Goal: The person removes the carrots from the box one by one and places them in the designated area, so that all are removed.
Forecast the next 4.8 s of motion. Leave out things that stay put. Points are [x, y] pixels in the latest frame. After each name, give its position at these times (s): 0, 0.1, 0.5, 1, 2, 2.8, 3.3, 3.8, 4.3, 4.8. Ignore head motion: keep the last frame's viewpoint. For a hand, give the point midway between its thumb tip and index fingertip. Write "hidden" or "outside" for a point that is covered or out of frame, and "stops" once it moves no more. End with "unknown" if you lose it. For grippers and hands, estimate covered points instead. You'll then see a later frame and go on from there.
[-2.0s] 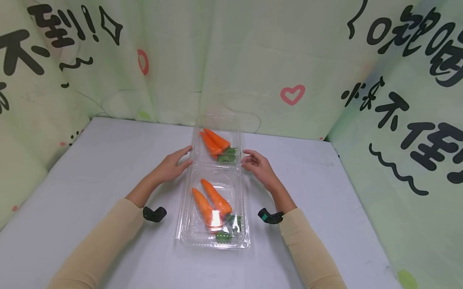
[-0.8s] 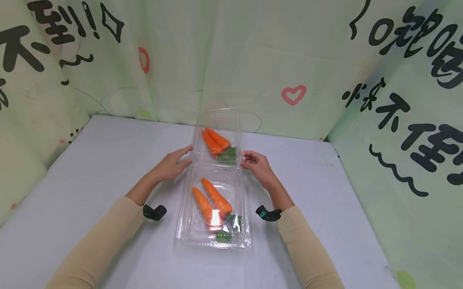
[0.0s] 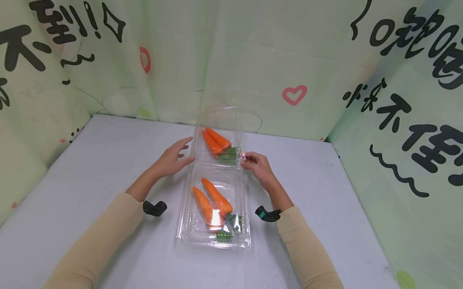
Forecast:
clear plastic clamshell box lid: [219, 133] [219, 133] [219, 133] [219, 133] [215, 127] [211, 124] [209, 124] [206, 122] [203, 120] [200, 119]

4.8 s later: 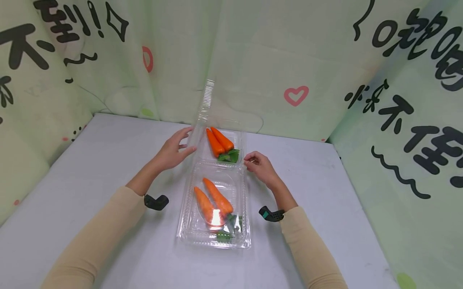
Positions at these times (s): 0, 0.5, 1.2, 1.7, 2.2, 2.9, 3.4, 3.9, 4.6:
clear plastic clamshell box lid: [201, 119] [198, 119] [194, 118] [191, 118] [188, 117] [184, 118] [181, 117] [180, 118] [177, 119]
left hand: [203, 139] [201, 138] [199, 137] [196, 136] [195, 133] [189, 131] [184, 130] [181, 130] [177, 128]
right hand: [250, 160] [252, 154] [251, 154] [253, 151] [253, 149] [250, 147] [249, 145] [247, 143] [245, 141]

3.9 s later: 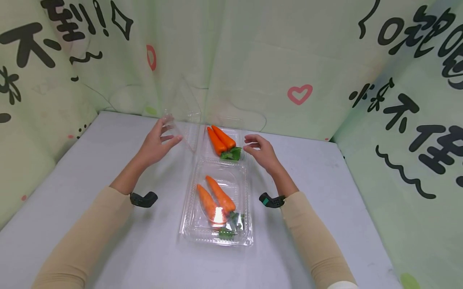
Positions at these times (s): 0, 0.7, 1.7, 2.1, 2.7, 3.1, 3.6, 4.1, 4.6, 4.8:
clear plastic clamshell box lid: [183, 116] [181, 117] [176, 120] [173, 123] [172, 127] [171, 129] [170, 132] [169, 135] stops
left hand: [185, 128] [181, 126] [169, 128] [166, 130] [162, 132] [161, 134] unknown
right hand: [250, 142] [248, 140] [243, 137] [241, 136] [239, 135] [238, 135] stops

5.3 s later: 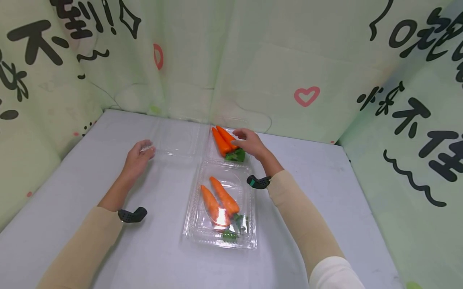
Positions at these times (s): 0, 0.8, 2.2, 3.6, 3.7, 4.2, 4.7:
left hand: [160, 144] [160, 147] [164, 146] [174, 145] [175, 144] [181, 146] [189, 149]
right hand: [238, 138] [236, 140] [230, 147] [236, 141] [237, 141] [238, 140] [241, 141]

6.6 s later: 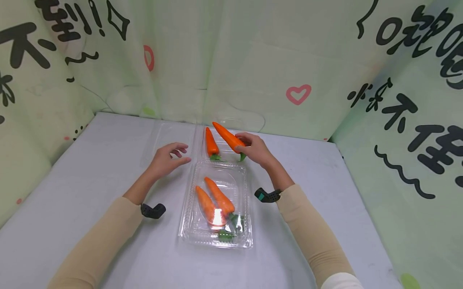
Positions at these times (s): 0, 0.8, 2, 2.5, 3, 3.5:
orange carrot with green leaves: [231, 139] [233, 139] [236, 141] [238, 140] [240, 141] [243, 142]
right hand: [241, 142] [243, 143] [247, 145] [249, 145] [251, 145] [254, 146]

